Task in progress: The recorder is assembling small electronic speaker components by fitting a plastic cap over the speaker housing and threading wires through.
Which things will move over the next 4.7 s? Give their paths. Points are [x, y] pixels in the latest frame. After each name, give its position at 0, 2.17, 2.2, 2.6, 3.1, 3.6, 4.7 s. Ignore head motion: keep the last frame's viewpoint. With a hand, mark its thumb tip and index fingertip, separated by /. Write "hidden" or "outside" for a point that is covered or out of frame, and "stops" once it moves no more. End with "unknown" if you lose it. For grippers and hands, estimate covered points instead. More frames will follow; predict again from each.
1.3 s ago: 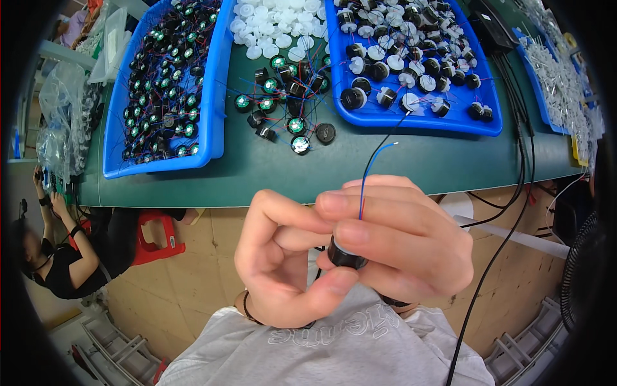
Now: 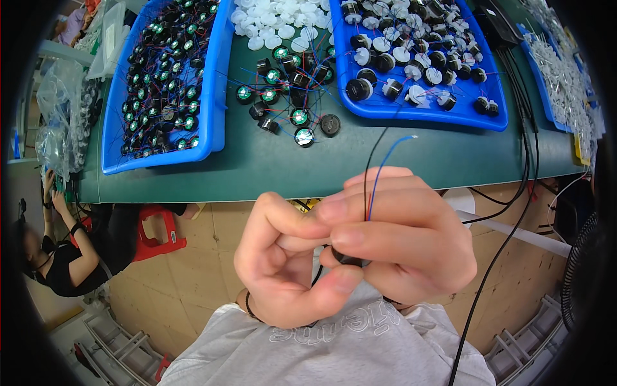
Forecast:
black wired speaker with white cap: [349, 255] [331, 205] [328, 203] [333, 214] [327, 210] [334, 190] [357, 217]
left hand: [346, 283]/[309, 236] [325, 220]/[298, 195] [323, 217]/[296, 195] [276, 207]/[320, 188] [273, 200]/[317, 167] [343, 213]/[308, 149] [340, 223]/[328, 196]
right hand: [328, 241]/[344, 228] [333, 210]/[349, 196] [332, 210]/[348, 196] [323, 224]/[351, 188] [336, 210]/[347, 197] [355, 220]/[387, 180] [368, 241]/[419, 165]

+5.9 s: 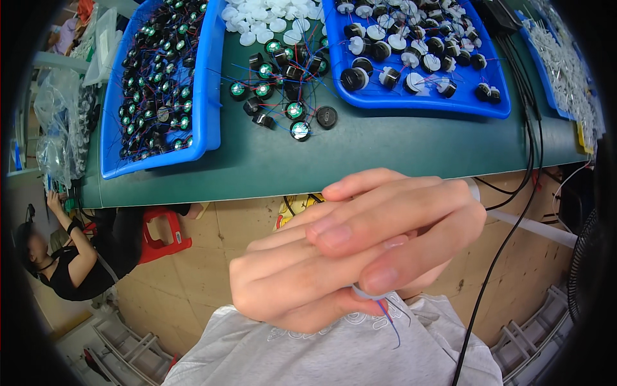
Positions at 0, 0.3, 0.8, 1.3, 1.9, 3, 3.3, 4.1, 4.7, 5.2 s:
black wired speaker with white cap: [369, 292] [371, 295] [374, 286] [368, 288] hidden [390, 305] [394, 309] [383, 312] [355, 270] [358, 271]
left hand: [386, 300]/[382, 242] [384, 300]/[387, 250] [363, 308]/[375, 254] [358, 290]/[366, 264] [372, 308]/[386, 284] [376, 321]/[386, 293] [366, 326]/[379, 290] [355, 308]/[363, 263] [341, 301]/[336, 241] [358, 309]/[324, 287]
right hand: [369, 271]/[376, 262] [382, 282]/[377, 270] [382, 264]/[374, 261] [393, 289]/[353, 259] [358, 301]/[352, 283] [363, 313]/[372, 276] [352, 319]/[364, 285] [339, 316]/[359, 273] [369, 300]/[369, 206] [421, 366]/[469, 311]

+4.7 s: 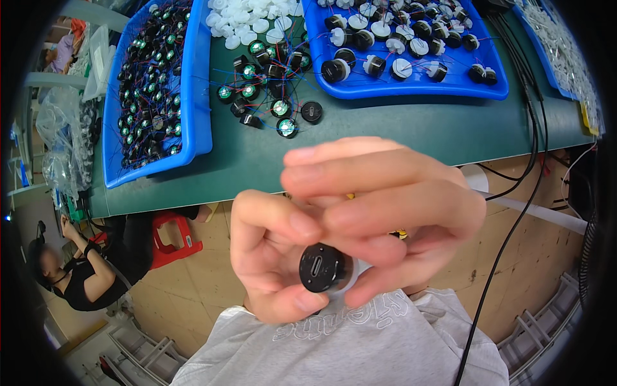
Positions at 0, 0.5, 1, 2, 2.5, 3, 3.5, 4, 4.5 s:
black wired speaker with white cap: [326, 268] [331, 269] [323, 265] [372, 293] [363, 266] [353, 232] [360, 240] [359, 228] [352, 224]
left hand: [314, 300]/[296, 238] [335, 309]/[291, 285] [328, 309]/[280, 283] [368, 316]/[352, 288] [359, 284]/[341, 266] [333, 364]/[289, 164] [359, 299]/[308, 214] [353, 271]/[314, 226] [361, 256]/[305, 229]
right hand: [350, 300]/[335, 201] [409, 372]/[452, 320] [350, 274]/[363, 267] [364, 297]/[397, 282] [351, 274]/[379, 260] [374, 256]/[393, 237] [374, 275]/[395, 219] [383, 259]/[409, 195] [359, 283]/[381, 174]

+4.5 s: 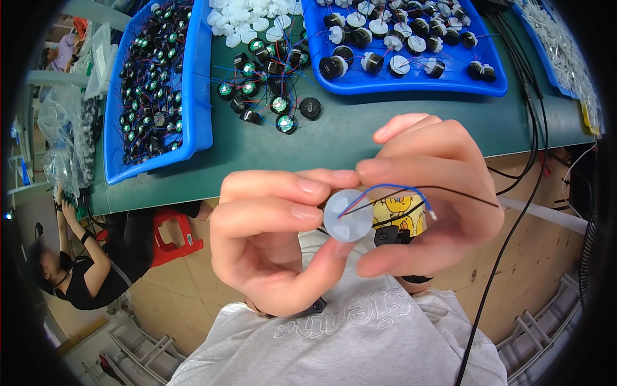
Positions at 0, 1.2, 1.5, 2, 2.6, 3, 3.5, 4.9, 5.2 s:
black wired speaker with white cap: [348, 215] [360, 207] [358, 216] [362, 225] [367, 227] [368, 237] [351, 233] [340, 245] [339, 238]
left hand: [357, 248]/[301, 219] [349, 224]/[340, 171] [346, 224]/[323, 187] [348, 225]/[331, 204] [360, 229]/[344, 199] [347, 224]/[352, 207] [331, 232]/[320, 197] [297, 259]/[320, 200] [296, 247]/[316, 196]
right hand: [355, 276]/[376, 164] [391, 193]/[379, 169] [367, 260]/[388, 177] [355, 263]/[394, 201] [355, 268]/[395, 214] [353, 265]/[396, 198] [344, 260]/[366, 195] [329, 260]/[350, 215] [326, 248]/[348, 223]

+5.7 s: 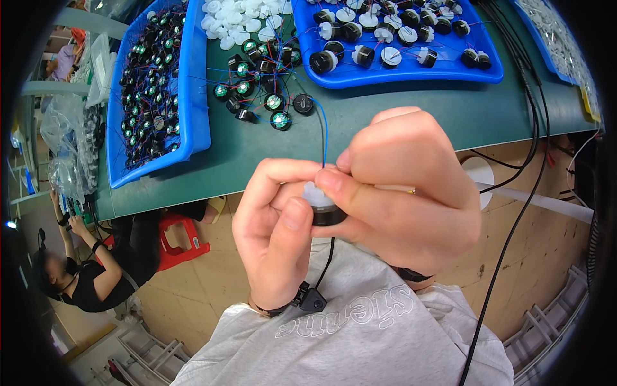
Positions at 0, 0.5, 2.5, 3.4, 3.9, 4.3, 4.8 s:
black wired speaker with white cap: [326, 204] [324, 196] [317, 195] [322, 176] [338, 161] [402, 69] hidden
left hand: [271, 202]/[315, 182] [285, 198]/[310, 156] [314, 218]/[290, 176] [326, 191]/[311, 154] [269, 174]/[258, 137] [256, 171]/[246, 159] [250, 170]/[244, 160]
right hand: [328, 215]/[335, 186] [327, 209]/[344, 165] [350, 185]/[358, 162] [413, 124]/[415, 111] [377, 158]/[379, 153] [454, 109]/[453, 74] [360, 168]/[357, 145]

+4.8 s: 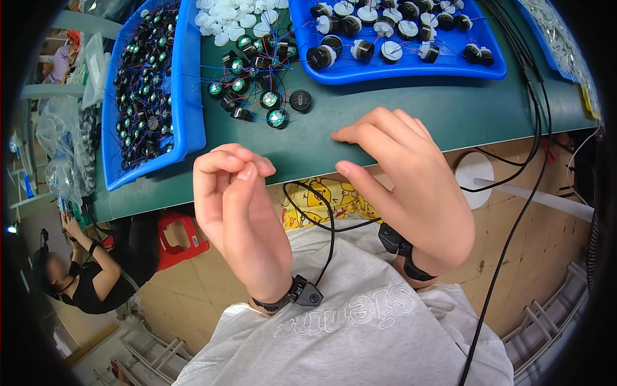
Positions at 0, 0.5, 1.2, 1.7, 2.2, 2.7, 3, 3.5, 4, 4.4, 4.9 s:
black round speaker with wires: [300, 101] [300, 101] [313, 112] [295, 119] [321, 144] [330, 140] [328, 143] [332, 139] [338, 142] [345, 145] [346, 156]
left hand: [244, 172]/[237, 162] [254, 164]/[247, 134] [299, 173]/[280, 115] [271, 165]/[270, 111] [267, 164]/[285, 129] [290, 182]/[293, 143] [292, 179]/[297, 122] [287, 186]/[286, 120] [271, 179]/[277, 120] [260, 179]/[269, 128] [249, 181]/[260, 133]
right hand: [358, 167]/[355, 144] [308, 167]/[306, 116] [331, 205]/[320, 134] [322, 205]/[317, 150] [325, 163]/[335, 137] [319, 160]/[330, 121] [315, 164]/[332, 111] [322, 164]/[343, 110] [331, 168]/[352, 108] [342, 174]/[362, 114] [344, 182]/[359, 132]

